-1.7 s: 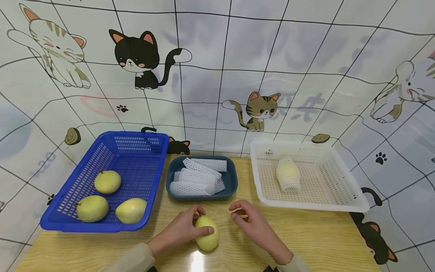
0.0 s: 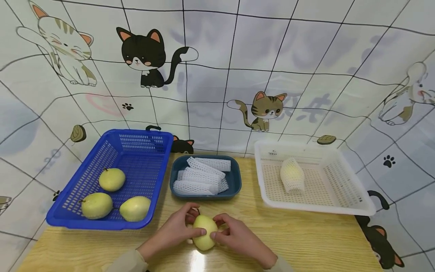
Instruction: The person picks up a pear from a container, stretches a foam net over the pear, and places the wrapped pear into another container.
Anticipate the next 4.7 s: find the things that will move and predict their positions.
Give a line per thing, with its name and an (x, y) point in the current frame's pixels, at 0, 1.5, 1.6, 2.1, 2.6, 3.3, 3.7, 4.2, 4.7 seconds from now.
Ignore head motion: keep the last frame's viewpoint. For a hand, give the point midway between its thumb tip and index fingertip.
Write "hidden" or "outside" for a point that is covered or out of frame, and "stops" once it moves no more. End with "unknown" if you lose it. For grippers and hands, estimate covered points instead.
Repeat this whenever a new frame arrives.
yellow-green pear: (205, 232) (212, 237) stops
white foam net sleeve: (202, 175) (202, 175) (202, 175) (202, 175) (200, 175) (204, 171) (212, 164) (214, 178) (217, 186)
left hand: (205, 218) (208, 219) (206, 217) (197, 206) (193, 203) (193, 202) (196, 199) (207, 196) (214, 195)
right hand: (215, 228) (224, 226) (227, 220) (224, 187) (215, 173) (220, 173) (230, 168) (234, 182) (230, 189)

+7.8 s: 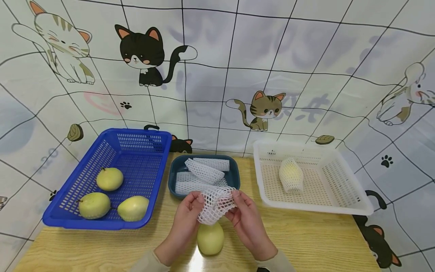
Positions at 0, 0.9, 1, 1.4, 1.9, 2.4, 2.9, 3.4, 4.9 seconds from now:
white foam net sleeve: (216, 204) (218, 200) (218, 202) (216, 205) (215, 204) (214, 202) (211, 205) (210, 208) (211, 220)
left hand: (209, 197) (203, 199) (202, 198) (209, 208) (206, 215) (208, 215) (206, 217) (205, 222) (214, 237)
right hand: (233, 192) (240, 188) (239, 189) (234, 205) (230, 213) (226, 210) (222, 213) (221, 219) (216, 236)

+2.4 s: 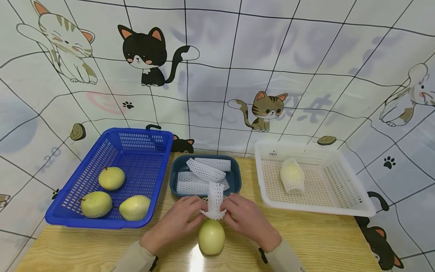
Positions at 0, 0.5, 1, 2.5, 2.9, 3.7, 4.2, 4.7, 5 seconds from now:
yellow-green pear: (211, 237) (211, 237) (211, 237) (213, 241) (216, 235) (219, 224) (220, 221) (218, 216) (212, 219)
white foam net sleeve: (215, 202) (212, 205) (211, 208) (212, 220) (216, 219) (219, 214) (220, 214) (218, 211) (211, 214)
left hand: (209, 215) (207, 217) (207, 222) (215, 237) (216, 232) (216, 227) (215, 227) (208, 217) (205, 208)
right hand: (227, 210) (223, 213) (222, 219) (217, 236) (220, 233) (226, 228) (228, 228) (228, 224) (221, 229)

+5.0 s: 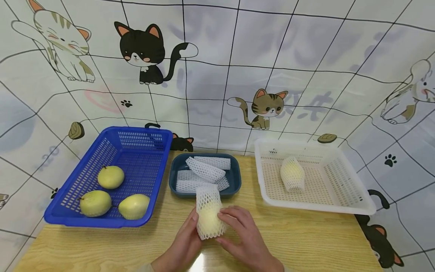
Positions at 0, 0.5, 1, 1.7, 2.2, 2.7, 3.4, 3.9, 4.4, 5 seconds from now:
yellow-green pear: (211, 218) (213, 217) (214, 213) (209, 213) (214, 213) (222, 217) (267, 192) (290, 152) (274, 168) (273, 175)
white foam net sleeve: (211, 213) (212, 212) (214, 213) (209, 211) (214, 212) (221, 216) (267, 192) (290, 154) (274, 167) (272, 173)
left hand: (204, 207) (208, 207) (211, 207) (211, 208) (214, 205) (214, 204) (206, 202) (201, 199) stops
right hand: (221, 227) (222, 221) (227, 219) (233, 206) (229, 204) (227, 209) (274, 184) (294, 148) (275, 161) (271, 169)

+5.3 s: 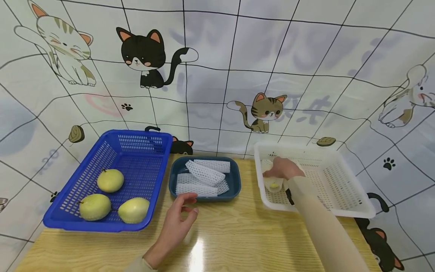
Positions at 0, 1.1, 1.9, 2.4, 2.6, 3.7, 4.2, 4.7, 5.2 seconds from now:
yellow-green pear: (134, 210) (134, 210) (134, 210) (134, 210) (134, 210) (137, 208) (137, 208) (136, 202) (128, 187)
left hand: (199, 203) (194, 202) (155, 192) (131, 185) (131, 186) (146, 205) (146, 209) (144, 205) (139, 187)
right hand: (272, 174) (263, 173) (200, 207) (168, 208) (163, 207) (153, 211) stops

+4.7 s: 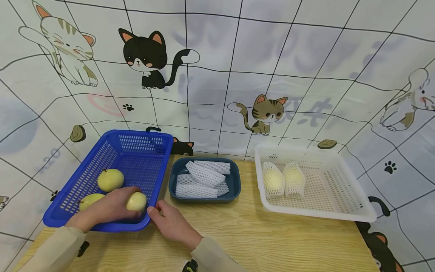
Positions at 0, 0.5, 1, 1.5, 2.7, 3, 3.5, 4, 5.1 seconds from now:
yellow-green pear: (135, 202) (128, 187) (141, 188) (169, 206) (213, 238) (211, 237) (206, 231) (211, 242) (214, 241)
left hand: (143, 205) (138, 187) (152, 187) (179, 205) (218, 241) (217, 239) (206, 235) (201, 227) (205, 224)
right hand: (153, 212) (152, 211) (177, 204) (212, 203) (241, 211) (240, 213) (220, 218) (215, 225) (227, 219)

